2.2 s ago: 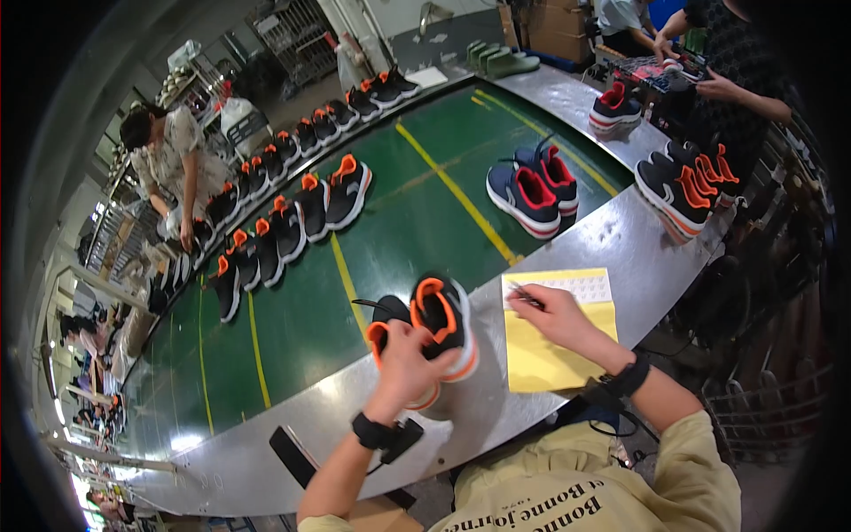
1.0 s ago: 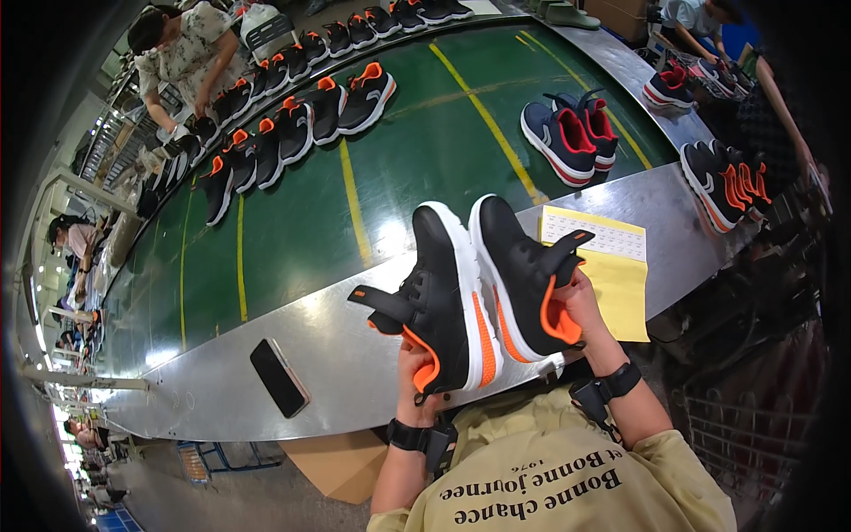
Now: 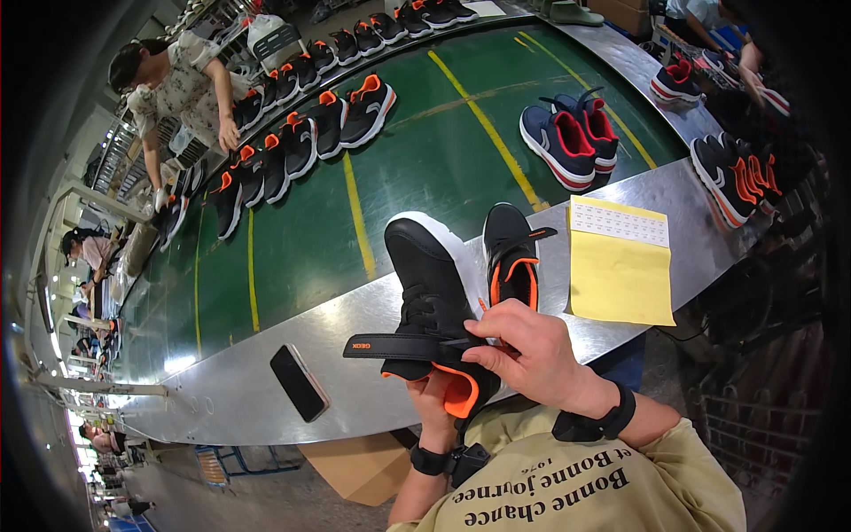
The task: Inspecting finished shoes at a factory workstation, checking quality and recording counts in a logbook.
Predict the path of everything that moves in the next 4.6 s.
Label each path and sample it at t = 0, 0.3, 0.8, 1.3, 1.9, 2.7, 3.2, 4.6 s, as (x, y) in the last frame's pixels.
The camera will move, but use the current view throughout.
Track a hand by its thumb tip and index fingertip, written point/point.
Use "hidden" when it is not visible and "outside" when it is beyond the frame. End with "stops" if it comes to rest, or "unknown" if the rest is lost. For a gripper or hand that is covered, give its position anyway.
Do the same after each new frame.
black and orange sneaker: (433, 313) (449, 311) (348, 356) (224, 415) (227, 396) (237, 394) (286, 383) (237, 452)
black and orange sneaker: (511, 263) (511, 263) (511, 263) (469, 288) (450, 308) (414, 349) (392, 343) (392, 343)
small black thread snips: (481, 309) (467, 321) (446, 341) (427, 357) (416, 354) (405, 350) hidden (580, 311)
yellow sheet with white stickers: (620, 261) (620, 261) (620, 261) (620, 261) (620, 261) (620, 261) (620, 261) (489, 321)
left hand: (442, 368)/(432, 344) (444, 367)/(434, 344) (402, 392)/(399, 365) (334, 383)/(294, 355) (274, 389)/(275, 378) (236, 400)/(251, 382) (293, 386)/(302, 372) (501, 343)/(522, 282)
right hand: (468, 359)/(475, 325) (479, 349)/(485, 328) (409, 366)/(410, 355) (401, 362)/(402, 338) (382, 420)/(363, 415) (372, 354)/(389, 338) (405, 346)/(417, 319) (550, 325)/(560, 278)

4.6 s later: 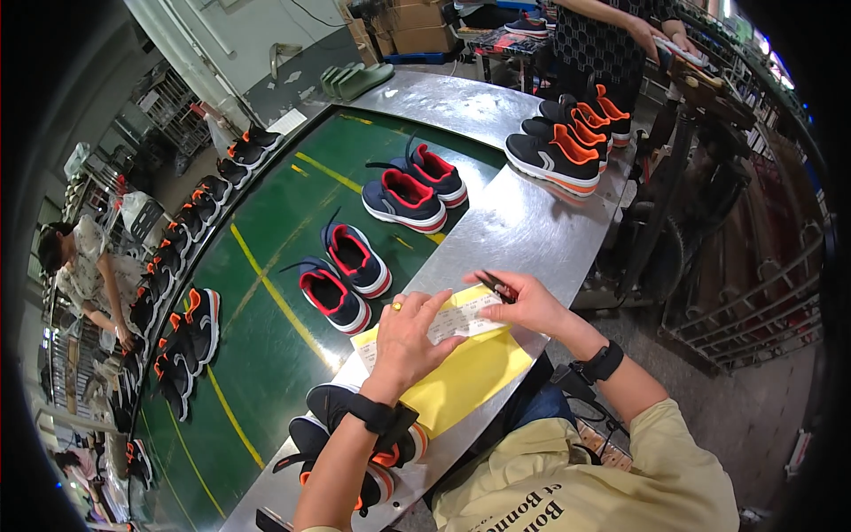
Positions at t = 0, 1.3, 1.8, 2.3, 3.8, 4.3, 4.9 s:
small black thread snips: (497, 286) (532, 245) (535, 240) (514, 243) (480, 288) (505, 243) (505, 243)
yellow sheet with white stickers: (449, 356) (460, 316) (468, 326) (500, 343) (503, 338) (508, 320) (515, 304)
left hand: (460, 342)/(448, 292) (389, 324)/(356, 298) (407, 328)/(394, 305) (444, 315)/(437, 317) (446, 308)/(433, 310) (452, 300)/(441, 299) (455, 287)/(443, 285)
right hand: (483, 307)/(471, 275) (507, 271)/(507, 262) (515, 270)/(514, 263) (509, 264)/(513, 257) (487, 298)/(479, 284) (466, 281)/(462, 277) (469, 260)/(466, 259)

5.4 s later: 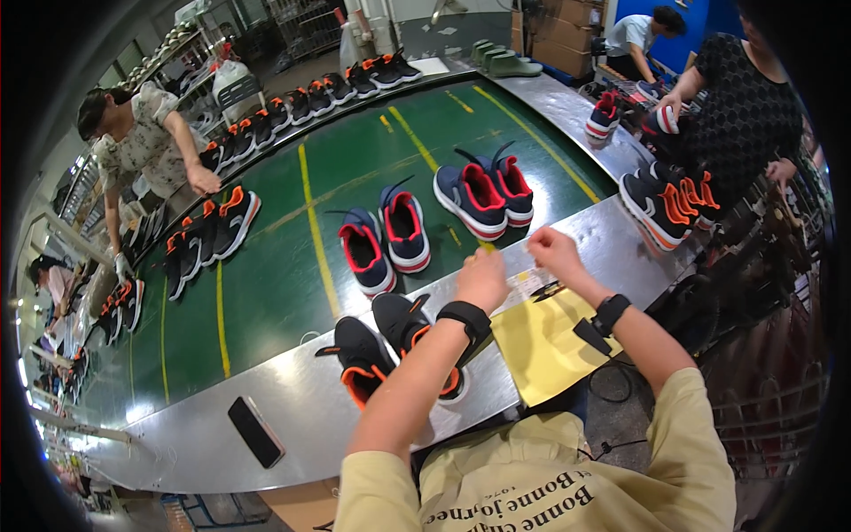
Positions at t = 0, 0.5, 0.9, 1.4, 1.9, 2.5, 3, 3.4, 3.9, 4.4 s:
black and orange sneaker: (363, 363) (363, 363) (387, 361) (394, 354) (402, 350) (429, 374) (251, 271) (199, 245) stops
black and orange sneaker: (415, 340) (415, 340) (415, 340) (415, 340) (415, 340) (461, 321) (279, 247) (216, 242) stops
navy and red sneaker: (366, 253) (366, 253) (366, 253) (366, 253) (366, 253) (366, 253) (366, 253) (353, 244) (362, 285) hidden
navy and red sneaker: (404, 229) (404, 229) (404, 229) (404, 229) (404, 229) (404, 229) (404, 229) (394, 225) (398, 279) hidden
yellow sheet with white stickers: (548, 332) (565, 307) stops
small white sticker: (528, 249) (401, 386) hidden hidden hidden hidden hidden hidden hidden hidden
left hand: (508, 286)/(492, 263) (368, 381)/(356, 384) (411, 370)/(402, 384) (418, 387)/(410, 391) (416, 382)/(406, 387) (437, 346)/(439, 344) (256, 212)/(251, 212) (419, 262)/(388, 233) (410, 308)/(388, 297) (333, 372)/(345, 344)
right hand: (526, 247)/(529, 247) (411, 377)/(405, 368) (427, 376)/(430, 369) (446, 384)/(449, 377) (439, 381)/(443, 374) (562, 297)/(558, 273) (579, 300)/(569, 281) (580, 294)/(573, 274) (544, 309)/(544, 289) (480, 283)/(493, 272)

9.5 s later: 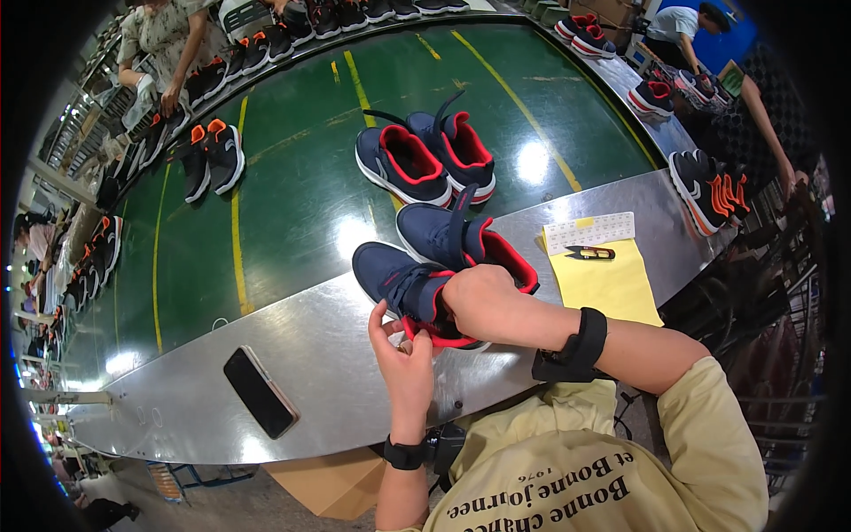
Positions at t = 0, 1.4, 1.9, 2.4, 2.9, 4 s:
navy and red sneaker: (410, 291) (419, 293) (260, 235) (256, 125) stops
navy and red sneaker: (465, 247) (476, 252) (300, 234) (295, 125) stops
navy and red sneaker: (402, 165) (402, 165) (402, 165) (402, 165) (394, 191) (509, 279)
navy and red sneaker: (455, 154) (455, 154) (455, 154) (455, 154) (453, 186) (559, 258)
left hand: (423, 331)/(383, 301) (488, 282)/(508, 265) (270, 206)/(270, 196) (398, 106)/(383, 83) (472, 209)/(422, 196) (504, 230)/(485, 232)
right hand: (461, 318)/(463, 310) (588, 256)/(583, 227) (590, 280)/(589, 250) (591, 284)/(590, 255) (580, 257)/(580, 230) (547, 233)/(549, 215)

